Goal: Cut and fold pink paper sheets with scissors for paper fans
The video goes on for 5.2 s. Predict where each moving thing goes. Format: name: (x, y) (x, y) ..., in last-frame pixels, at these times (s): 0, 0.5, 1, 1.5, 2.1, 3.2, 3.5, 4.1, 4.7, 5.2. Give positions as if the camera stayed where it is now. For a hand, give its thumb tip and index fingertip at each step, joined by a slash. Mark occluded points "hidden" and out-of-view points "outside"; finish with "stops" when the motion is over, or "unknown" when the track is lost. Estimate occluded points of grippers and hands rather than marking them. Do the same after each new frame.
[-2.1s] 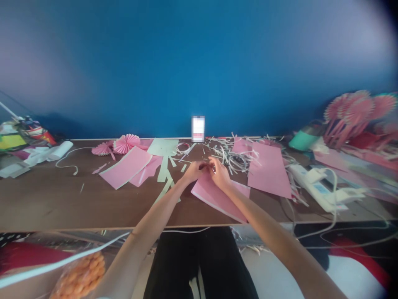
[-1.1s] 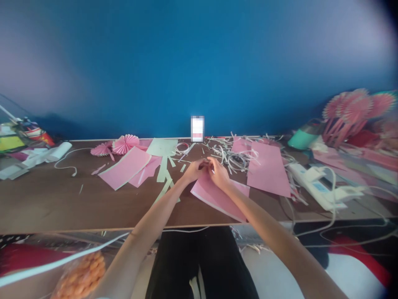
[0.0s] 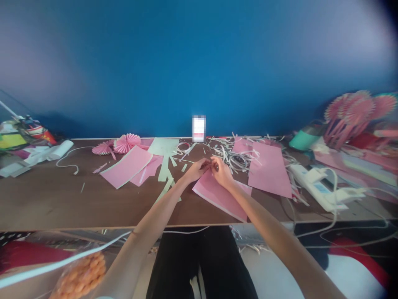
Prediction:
pink paper sheet with pale edging: (221, 193) (221, 193) (221, 192) (221, 192) (222, 193) (216, 183) (219, 188) (216, 184) stops
left hand: (208, 166)/(212, 163) (207, 167)/(213, 162) (207, 167)/(212, 164) (208, 167)/(212, 163) (209, 168)/(212, 165) (201, 161)/(204, 160) (203, 159)/(205, 160) (201, 164)/(206, 161) (208, 169)/(210, 164) (206, 164)/(210, 162)
right hand: (213, 167)/(211, 158) (214, 166)/(212, 158) (213, 167)/(212, 157) (213, 167)/(213, 156) (213, 167)/(212, 156) (217, 167)/(214, 158) (217, 168)/(213, 161) (222, 163)/(217, 160) (216, 167)/(212, 158) (215, 166)/(213, 156)

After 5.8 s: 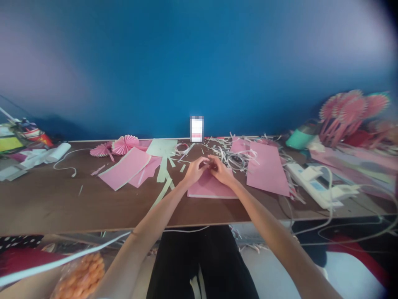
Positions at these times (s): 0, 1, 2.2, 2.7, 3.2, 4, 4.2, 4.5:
white tape backing strip: (210, 162) (214, 157) (230, 155) (234, 158) (226, 159) (213, 161) stops
left hand: (209, 165)/(210, 162) (210, 175)/(210, 166) (210, 175)/(211, 168) (209, 176)/(213, 169) (207, 172)/(214, 166) (211, 165)/(212, 163) stops
right hand: (211, 169)/(208, 157) (216, 164)/(215, 156) (224, 158)/(226, 152) (244, 151)/(248, 151) unknown

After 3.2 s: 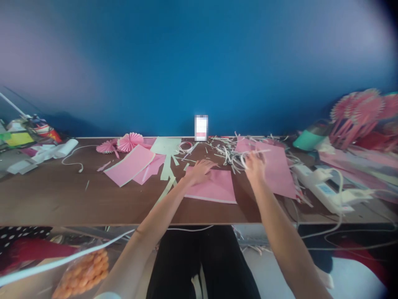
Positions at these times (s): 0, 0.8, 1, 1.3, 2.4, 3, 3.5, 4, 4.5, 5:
white tape backing strip: (231, 158) (217, 160) (217, 160) (217, 162) stops
left hand: (211, 172)/(218, 165) (215, 164)/(216, 162) (215, 164)/(215, 163) (215, 164)/(215, 165) (215, 168)/(214, 168) stops

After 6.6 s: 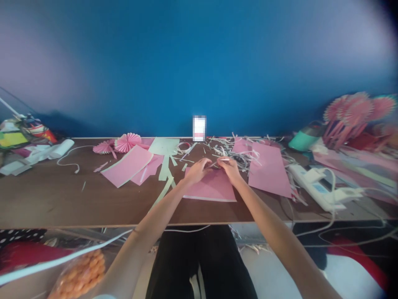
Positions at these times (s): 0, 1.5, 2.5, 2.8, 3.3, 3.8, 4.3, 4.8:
right hand: (218, 161)/(218, 162) (216, 169)/(214, 163) (215, 169)/(212, 161) (215, 165)/(214, 156) (214, 165)/(214, 158) (213, 167)/(212, 159) (213, 167)/(213, 159) (220, 161)/(221, 157)

